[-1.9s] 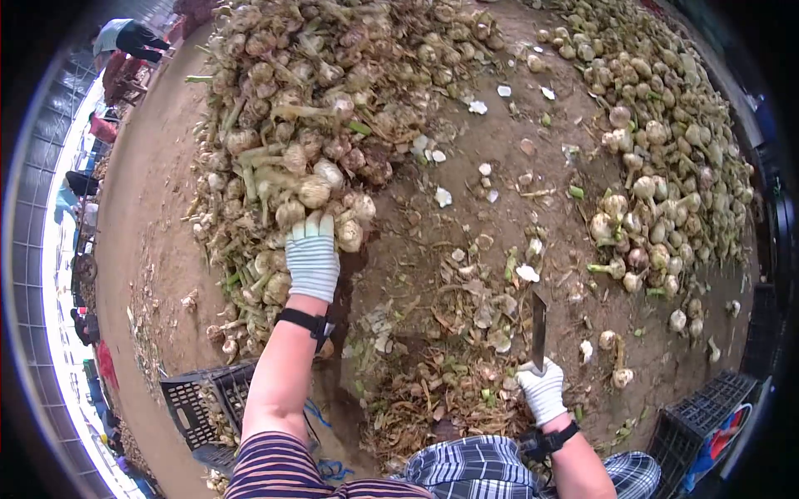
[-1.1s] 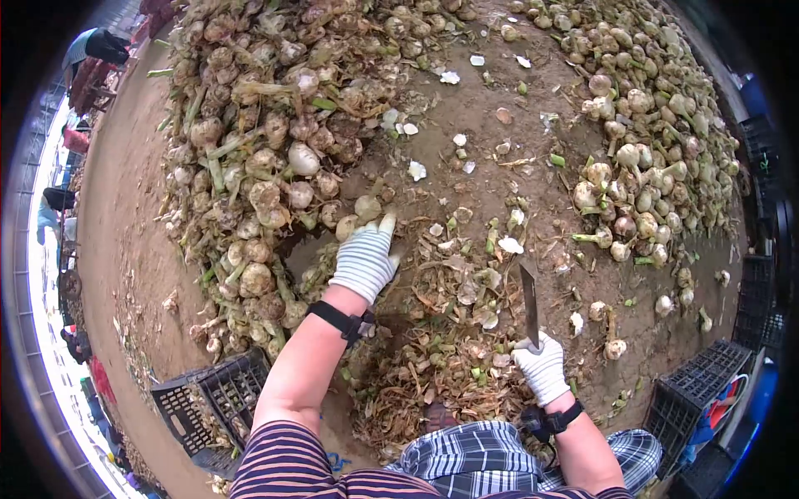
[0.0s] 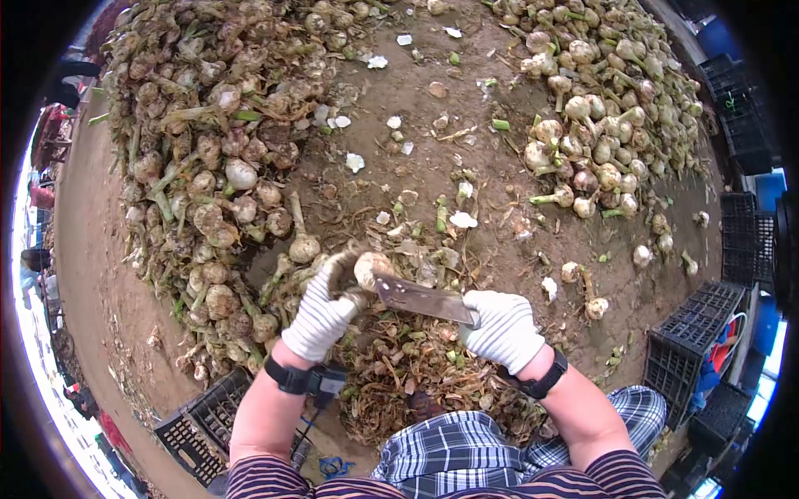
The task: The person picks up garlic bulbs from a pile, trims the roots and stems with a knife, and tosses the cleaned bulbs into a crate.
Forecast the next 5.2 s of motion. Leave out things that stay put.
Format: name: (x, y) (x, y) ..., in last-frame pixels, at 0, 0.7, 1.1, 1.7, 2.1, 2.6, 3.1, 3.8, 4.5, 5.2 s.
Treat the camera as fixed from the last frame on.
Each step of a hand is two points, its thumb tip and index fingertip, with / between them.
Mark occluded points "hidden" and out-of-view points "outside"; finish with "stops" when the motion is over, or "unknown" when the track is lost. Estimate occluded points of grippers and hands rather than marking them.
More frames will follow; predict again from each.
broad-bladed knife: (427, 301) (494, 313) (449, 299) (466, 327) (491, 288) (409, 320) (503, 296) (485, 332) (446, 308) (444, 309)
garlic bulb with pale stem: (372, 269) (395, 298) (402, 314) (401, 267) (598, 145) hidden hidden hidden hidden hidden
garlic bulb with straight stem: (305, 247) (305, 247) (305, 247) (305, 247) (303, 249) (398, 285) (404, 300) (400, 319) hidden hidden
small garlic bulb: (320, 267) (320, 267) (320, 267) (320, 267) (320, 267) (320, 267) (320, 267) (320, 267) (382, 286) (404, 326)
left hand: (367, 292)/(359, 249) (413, 314)/(386, 268) (408, 318)/(408, 287) (403, 268)/(398, 224) (294, 259)/(317, 235) (410, 307)/(403, 268) (433, 342)/(409, 272) (403, 322)/(407, 306) (398, 300)/(379, 268) (428, 334)/(415, 308)
right hand: (466, 320)/(469, 314) (505, 325)/(507, 319) (466, 334)/(468, 331) (481, 353)/(483, 350) (495, 329)/(497, 331) (456, 331)/(458, 322) (509, 314)/(512, 311) (499, 349)/(503, 343) (483, 330)/(487, 324) (474, 335)/(475, 328)

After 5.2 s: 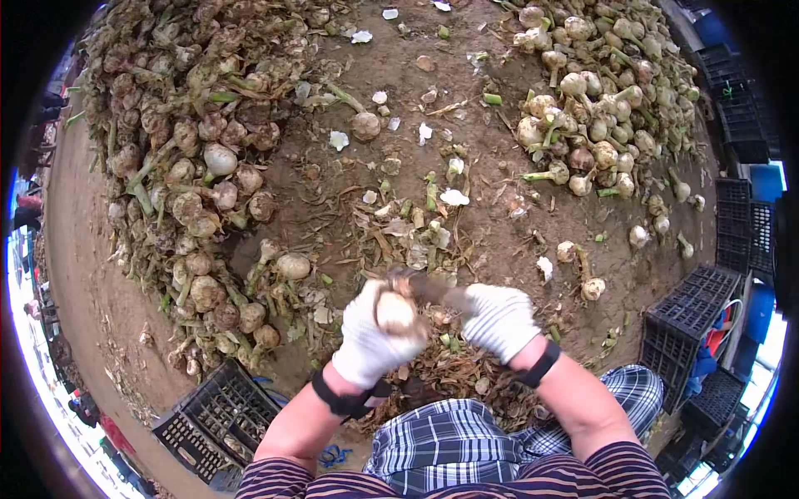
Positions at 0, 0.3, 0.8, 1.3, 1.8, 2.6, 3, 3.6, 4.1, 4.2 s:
broad-bladed knife: (437, 292) (478, 261) (444, 280) (511, 257) (444, 274) (481, 258) (447, 281) (445, 287) (462, 290) (475, 277)
small garlic bulb: (395, 312) (359, 257) (401, 285) (662, 77) hidden hidden hidden hidden hidden hidden
brownish long-stemmed garlic bulb: (366, 125) (366, 125) (366, 125) (374, 183) (382, 241) (378, 260) (366, 275) (402, 299) (447, 256) (656, 227)
left hand: (421, 320)/(406, 292) (398, 272)/(360, 232) (414, 281)/(419, 273) (378, 113)/(402, 74) (402, 261)/(380, 214) (413, 278)/(374, 228) (378, 297)/(379, 260) (414, 293)/(416, 278) (414, 241)/(391, 191) (395, 236)/(352, 163)
right hand: (469, 319)/(470, 311) (488, 306)/(491, 304) (469, 314)/(476, 308) (511, 302)/(512, 306) (482, 297)/(486, 293) (496, 296)/(499, 296) (469, 321)/(470, 319) (472, 322)/(473, 316) (468, 319)/(473, 320) (474, 304)/(477, 310)

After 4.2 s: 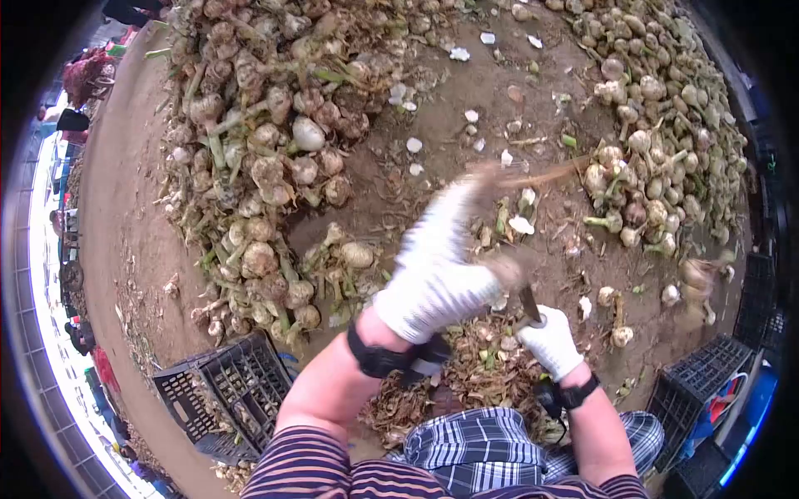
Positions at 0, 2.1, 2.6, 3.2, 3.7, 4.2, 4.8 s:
broad-bladed knife: (528, 302) hidden (533, 285) (528, 276) (512, 291) (508, 279) (506, 303)
pale oval garlic bulb: (357, 254) (620, 200) hidden hidden hidden hidden hidden
small brown garlic bulb: (335, 232) (335, 232) (328, 247) (187, 303) hidden hidden hidden
white garlic bulb with thick stem: hidden (316, 257) (316, 257) (316, 257) (316, 257) (316, 257) (349, 259)
left hand: (499, 246)/(471, 173) (598, 309)/(602, 221) (341, 261)/(312, 236) (199, 298)/(181, 284) (346, 294)/(329, 274) (298, 314)/(253, 279) (368, 263)/(343, 244)
right hand: (522, 326)/(523, 332) (479, 341)/(476, 342) (519, 332)/(521, 331) (517, 327)/(518, 324) (505, 331)/(506, 331) (504, 327)/(503, 326) (504, 316)/(507, 317)

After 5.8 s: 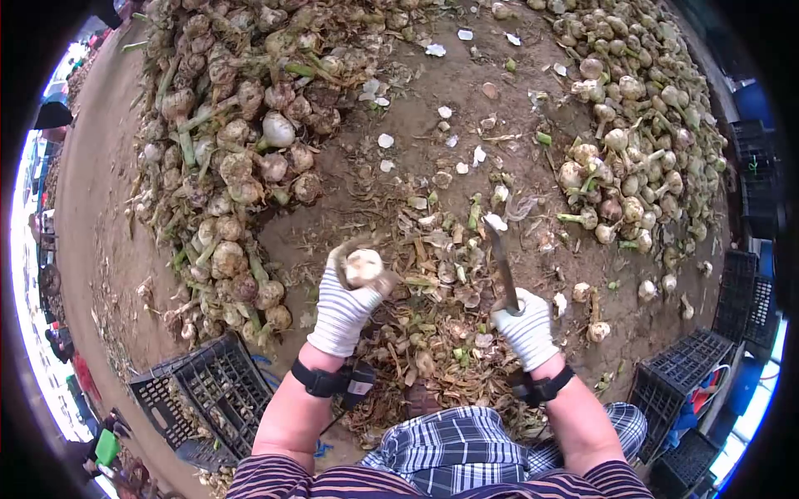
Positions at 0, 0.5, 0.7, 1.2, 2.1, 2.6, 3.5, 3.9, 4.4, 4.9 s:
broad-bladed knife: (502, 266) (448, 328) (473, 305) (479, 282) (442, 317) (472, 295) (479, 316) (509, 289) (426, 319) (501, 294)
white garlic bulb with thick stem: (363, 266) (380, 242) (590, 132) stops
pinkish garlic bulb: hidden hidden hidden hidden (413, 278) (419, 326) (396, 298) (631, 269) stops
garlic bulb with dry stem: hidden hidden hidden (332, 255) (332, 255) (332, 255) (332, 255) (332, 255) (418, 283) (413, 277)
left hand: (390, 275)/(362, 239) (404, 259)/(406, 214) (436, 261)/(390, 156) (330, 283)/(302, 243) (434, 307)/(423, 253) (447, 343)/(436, 299) (422, 296)/(428, 282) (329, 267)/(350, 222) (434, 319)/(426, 266) (436, 309)/(412, 246)
right hand: (496, 308)/(499, 309) (446, 368)/(449, 367) (454, 333)/(459, 328) (469, 326)/(471, 325) (486, 332)/(488, 326) (500, 325)/(505, 321) (507, 343)/(510, 340) (509, 328)/(513, 328) (473, 335)/(476, 328) (516, 325)/(521, 320)

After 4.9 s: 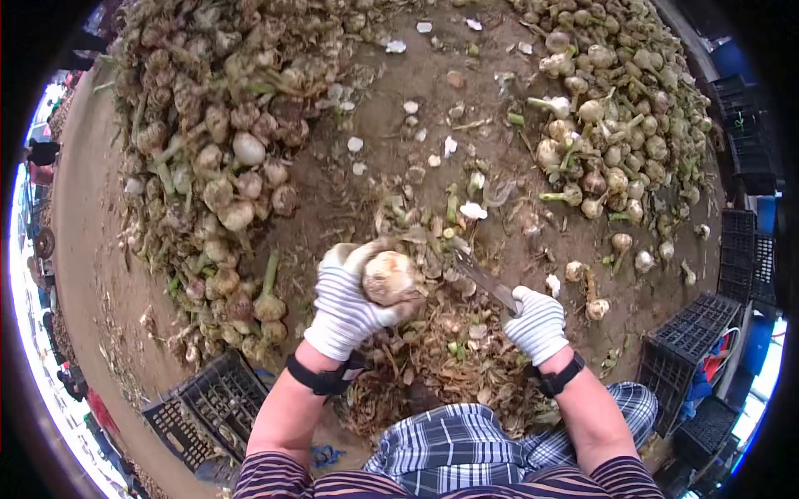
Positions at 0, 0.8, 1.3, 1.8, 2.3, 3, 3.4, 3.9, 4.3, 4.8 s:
broad-bladed knife: (487, 283) (475, 305) (491, 287) (431, 306) (458, 292) (453, 298) (468, 290) (483, 281) (463, 291) (412, 326)
garlic bulb with dry stem: (390, 277) (421, 262) hidden hidden hidden hidden hidden hidden hidden hidden
dirty brown garlic bulb: (283, 200) (283, 200) (325, 228) (394, 273) (421, 337) (412, 324) (408, 254) hidden hidden hidden
large green-stemmed garlic bulb: (268, 307) (268, 307) (268, 307) (268, 307) (268, 307) (268, 307) (268, 307) (273, 310) (339, 284) (414, 292)
left hand: (415, 306)/(382, 246) (413, 256)/(426, 213) (310, 245)/(307, 212) (417, 303)/(396, 251) (443, 341)/(430, 300) (415, 317)/(422, 289) (398, 249)/(402, 216) (259, 321)/(284, 298) (328, 289)/(324, 277) (382, 267)/(417, 280)
right hand: (506, 313)/(510, 307) (489, 337)/(496, 332) (500, 325)/(507, 324) (477, 323)/(479, 316) (487, 327)/(483, 315) (482, 334)/(483, 326) (492, 341)/(497, 341) (495, 322)/(500, 319) (491, 317)/(491, 314) (462, 336)/(463, 327)

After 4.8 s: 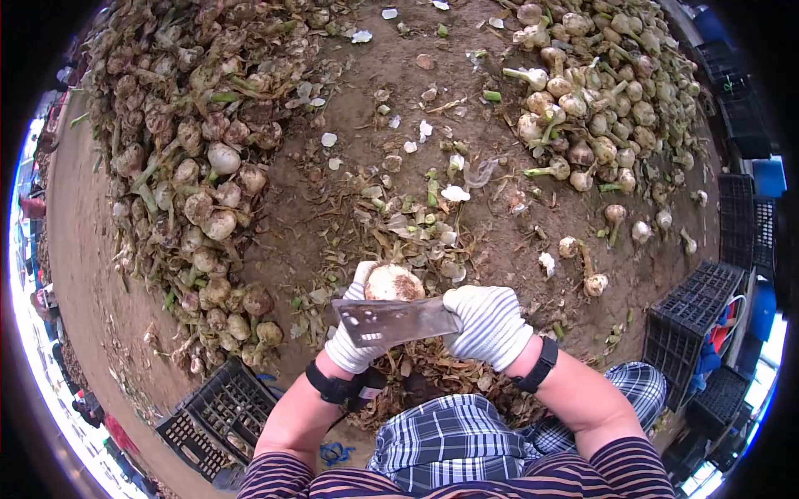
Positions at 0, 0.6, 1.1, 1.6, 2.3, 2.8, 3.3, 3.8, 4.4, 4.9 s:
broad-bladed knife: (397, 319) (480, 253) (455, 310) (560, 252) (505, 231) (475, 226) (512, 238) (425, 304) (415, 326) (543, 282)
large green-stemmed garlic bulb: (393, 284) (352, 266) (312, 284) (579, 36) hidden hidden hidden hidden hidden hidden
purplish garlic bulb: hidden hidden hidden hidden hidden (342, 292) (342, 292) (369, 278) (409, 293) (371, 298)
left hand: (361, 261)/(398, 271) (379, 305)/(345, 228) (273, 302)/(330, 242) (467, 114)/(437, 96) (186, 322)/(176, 327) (276, 295)/(247, 294) (279, 248)/(264, 232) (392, 307)/(357, 259) (444, 328)/(416, 290) (402, 331)/(365, 271)
right hand: (449, 326)/(450, 316) (489, 298)/(492, 298) (473, 353)/(478, 352) (533, 304)/(537, 300) (501, 288)/(505, 286) (464, 283)/(469, 280) (496, 292)/(501, 288) (467, 317)/(471, 312) (447, 328)/(451, 323) (540, 284)/(542, 276)

